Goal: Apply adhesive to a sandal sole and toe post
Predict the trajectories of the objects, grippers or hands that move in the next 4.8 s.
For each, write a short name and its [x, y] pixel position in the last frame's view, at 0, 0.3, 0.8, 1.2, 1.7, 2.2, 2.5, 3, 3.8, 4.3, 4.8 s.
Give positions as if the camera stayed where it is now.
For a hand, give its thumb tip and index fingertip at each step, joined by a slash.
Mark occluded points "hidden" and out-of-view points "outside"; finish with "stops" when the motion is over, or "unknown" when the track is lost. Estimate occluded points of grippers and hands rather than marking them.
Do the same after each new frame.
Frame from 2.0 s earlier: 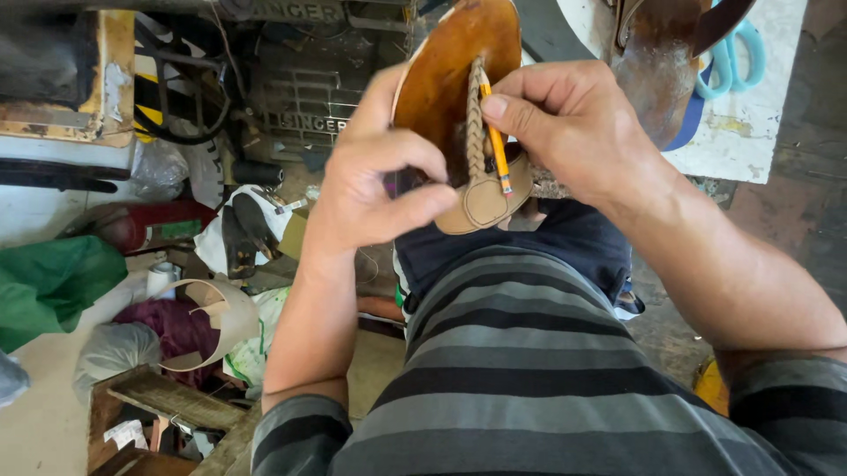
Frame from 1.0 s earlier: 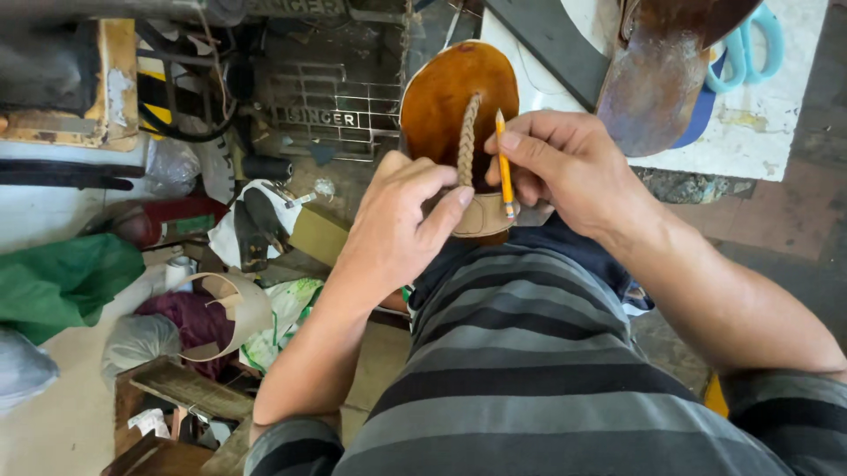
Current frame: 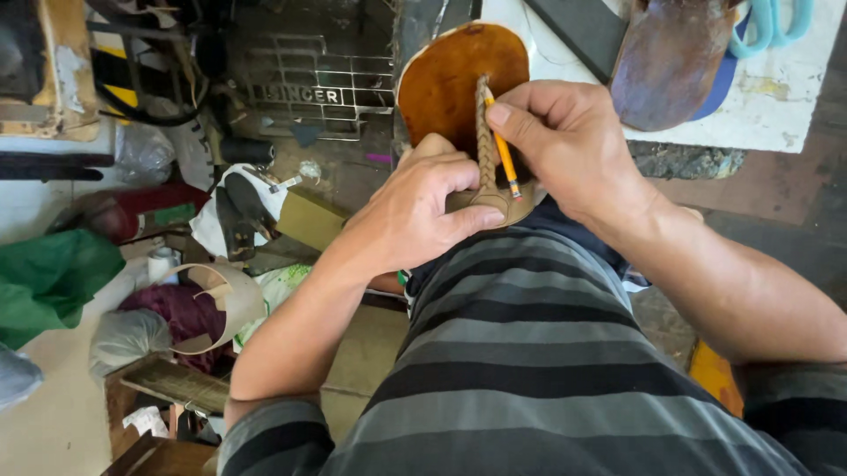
brown leather sandal with braided toe post: [466, 122] [463, 121] [464, 114] [465, 113] [467, 123] [484, 170] [490, 170] [493, 183] [491, 178] [491, 154] [489, 139]
short yellow pencil: [502, 140] [496, 144] [492, 139] [491, 138] [519, 147] [586, 73] [579, 80] [587, 75] [580, 62] [590, 92] [581, 77]
left hand: [503, 217]/[460, 214] [502, 210]/[453, 221] [485, 189]/[454, 212] [481, 187]/[454, 209] [462, 98]/[451, 14] [462, 111]/[477, 73] [477, 107]/[490, 71] [485, 124]/[498, 92] [485, 126]/[488, 87] [507, 128]/[505, 73] [500, 102]/[488, 65]
right hand: [491, 108]/[492, 130] [486, 110]/[487, 129] [483, 104]/[485, 124] [485, 112]/[478, 118] [504, 121]/[497, 131] [522, 96]/[501, 88] [542, 98]/[533, 102] [536, 93]/[533, 93] [530, 82]/[520, 81] [514, 108]/[531, 111] [512, 88]/[555, 101]

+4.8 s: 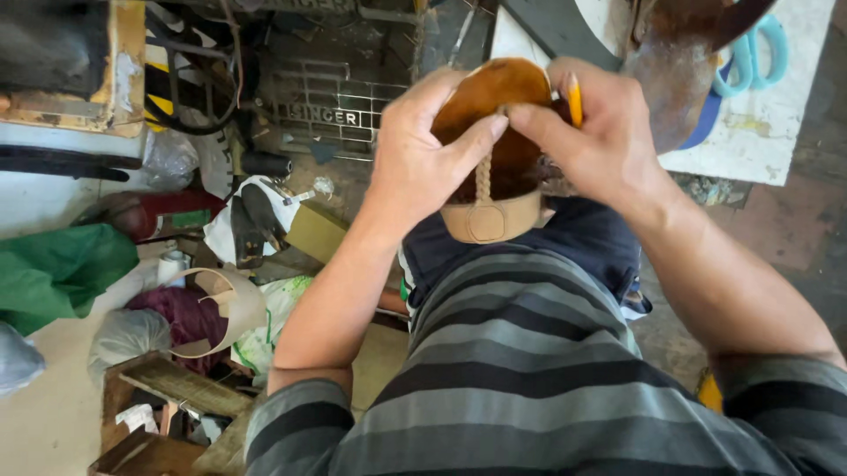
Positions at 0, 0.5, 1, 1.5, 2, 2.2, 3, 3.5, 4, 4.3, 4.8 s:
brown leather sandal with braided toe post: [492, 152] [475, 110] [495, 116] [495, 135] [491, 141] [489, 147] [486, 142] [489, 140] [486, 141] [490, 136] [478, 144]
short yellow pencil: [576, 103] [627, 37] [583, 120] [584, 118] [586, 123] [552, 150] [538, 156] [514, 156] [513, 153] [515, 149] [510, 154]
left hand: [503, 119]/[494, 87] [460, 65]/[453, 18] [479, 73]/[475, 22] [509, 91]/[458, 97] [508, 84]/[506, 38] [502, 89]/[505, 47] [478, 99]/[491, 53] [489, 95]/[494, 55] [454, 128]/[438, 109] [480, 179]/[483, 143] [493, 207]/[495, 145]
right hand: [515, 109]/[552, 123] [607, 65]/[575, 70] [543, 116]/[546, 94] [514, 125]/[533, 106] [512, 132]/[531, 107] [497, 155]/[502, 135] [540, 128]/[513, 138] [505, 144]/[499, 152] [503, 144]/[500, 159] [503, 138]/[497, 153] [498, 132]/[492, 135]

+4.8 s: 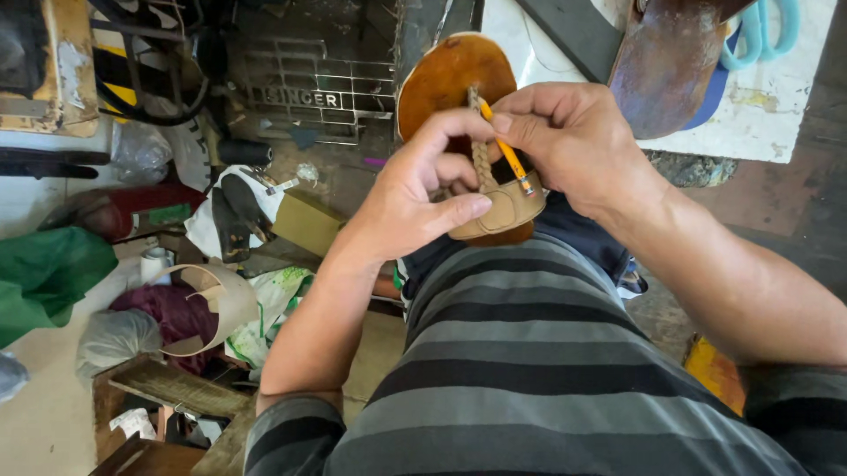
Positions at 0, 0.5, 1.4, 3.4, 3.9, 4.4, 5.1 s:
brown leather sandal with braided toe post: [470, 135] [469, 139] [492, 73] outside stops
brown leather sandal with braided toe post: [672, 53] [672, 53] [672, 53] [672, 53] [672, 53] [672, 53] outside
short yellow pencil: [506, 145] [508, 151] outside outside hidden hidden hidden
glass jar of amber glue: hidden hidden hidden hidden [685, 208] [555, 142] [560, 70]
left hand: [488, 202]/[488, 136] [493, 206]/[503, 152] [404, 66]/outside outside [751, 285]/[765, 150] [639, 202]/[613, 83] [624, 120]/outside
right hand: [490, 119]/[484, 122] [500, 125]/[483, 118] [601, 84]/outside unknown

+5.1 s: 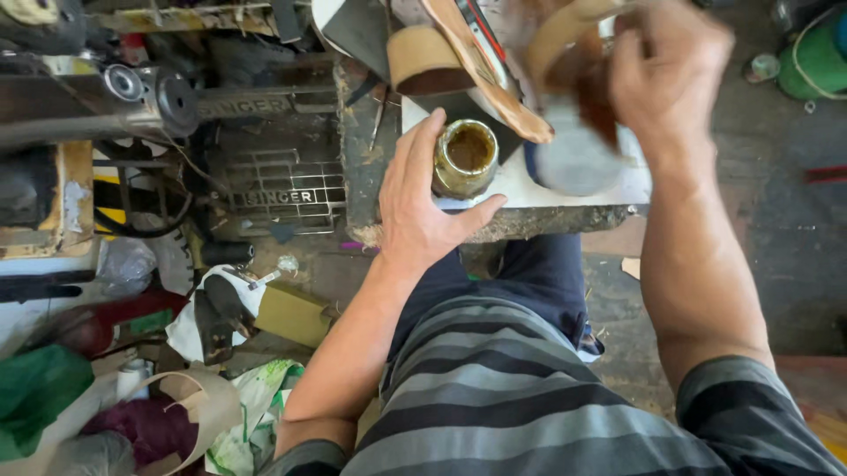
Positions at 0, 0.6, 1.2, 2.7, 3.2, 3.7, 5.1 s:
brown leather sandal with braided toe post: [576, 86] [724, 77] [624, 105] [370, 293] [369, 297] [413, 303] [445, 289]
glass jar of amber glue: [464, 159] [462, 152] [470, 142] stops
left hand: [505, 192]/[438, 113] [474, 190]/[432, 116] [571, 140]/[556, 103] [331, 271]/[348, 221] [326, 326]/[349, 224] [375, 294]/[401, 232] [418, 290]/[440, 210]
right hand: [646, 26]/[657, 54] [682, 34]/[706, 47] [601, 112]/[617, 110] [517, 154]/[465, 142] [551, 161]/[519, 142] unknown

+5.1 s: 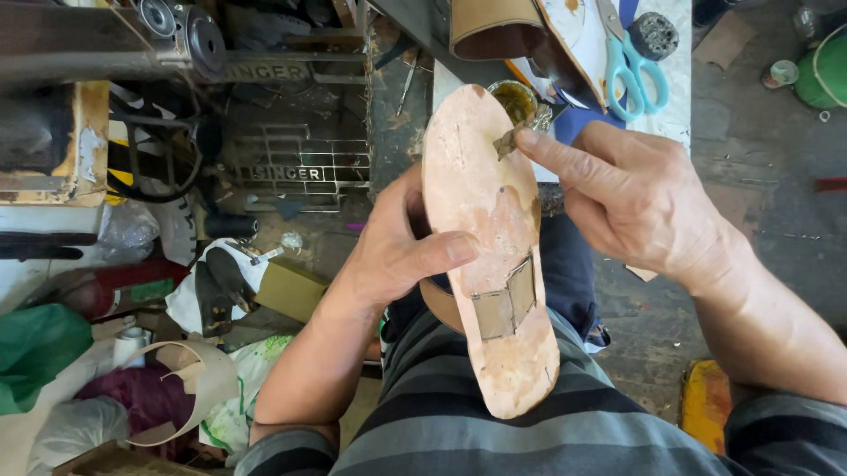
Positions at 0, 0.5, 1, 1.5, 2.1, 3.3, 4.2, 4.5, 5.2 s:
brown leather sandal with braided toe post: [490, 249] [489, 249] [480, 247] [471, 247] [468, 252] [476, 250] [480, 250] [474, 249] [473, 253]
left hand: [468, 243]/[482, 172] [478, 245]/[495, 164] [467, 246]/[484, 167] [459, 252]/[480, 172] [457, 257]/[474, 177] [468, 254]/[488, 168] [470, 259]/[492, 166] [462, 259]/[485, 171] [439, 244]/[465, 175]
right hand: [577, 165]/[530, 132] [586, 153]/[515, 142] [569, 152]/[498, 142] [572, 154]/[508, 121] [608, 135]/[557, 111] [553, 168]/[505, 149] [553, 161]/[503, 133] [584, 142]/[518, 105] [570, 169]/[525, 131]

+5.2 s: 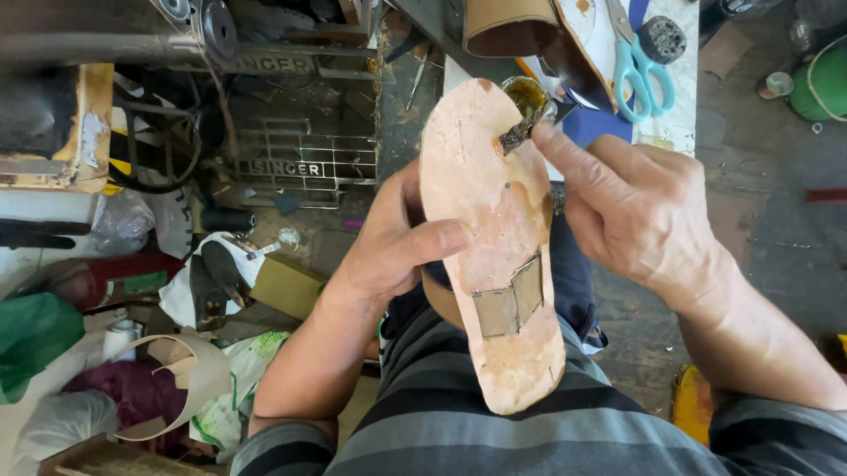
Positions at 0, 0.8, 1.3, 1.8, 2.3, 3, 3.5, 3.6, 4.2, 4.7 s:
right hand: [587, 165]/[545, 125] [610, 140]/[569, 108] [613, 144]/[575, 102] [607, 143]/[572, 102] [590, 146]/[562, 99] [585, 160]/[533, 143] [598, 149]/[543, 130] [589, 145]/[533, 134] [570, 142]/[532, 139] [607, 132]/[552, 111]

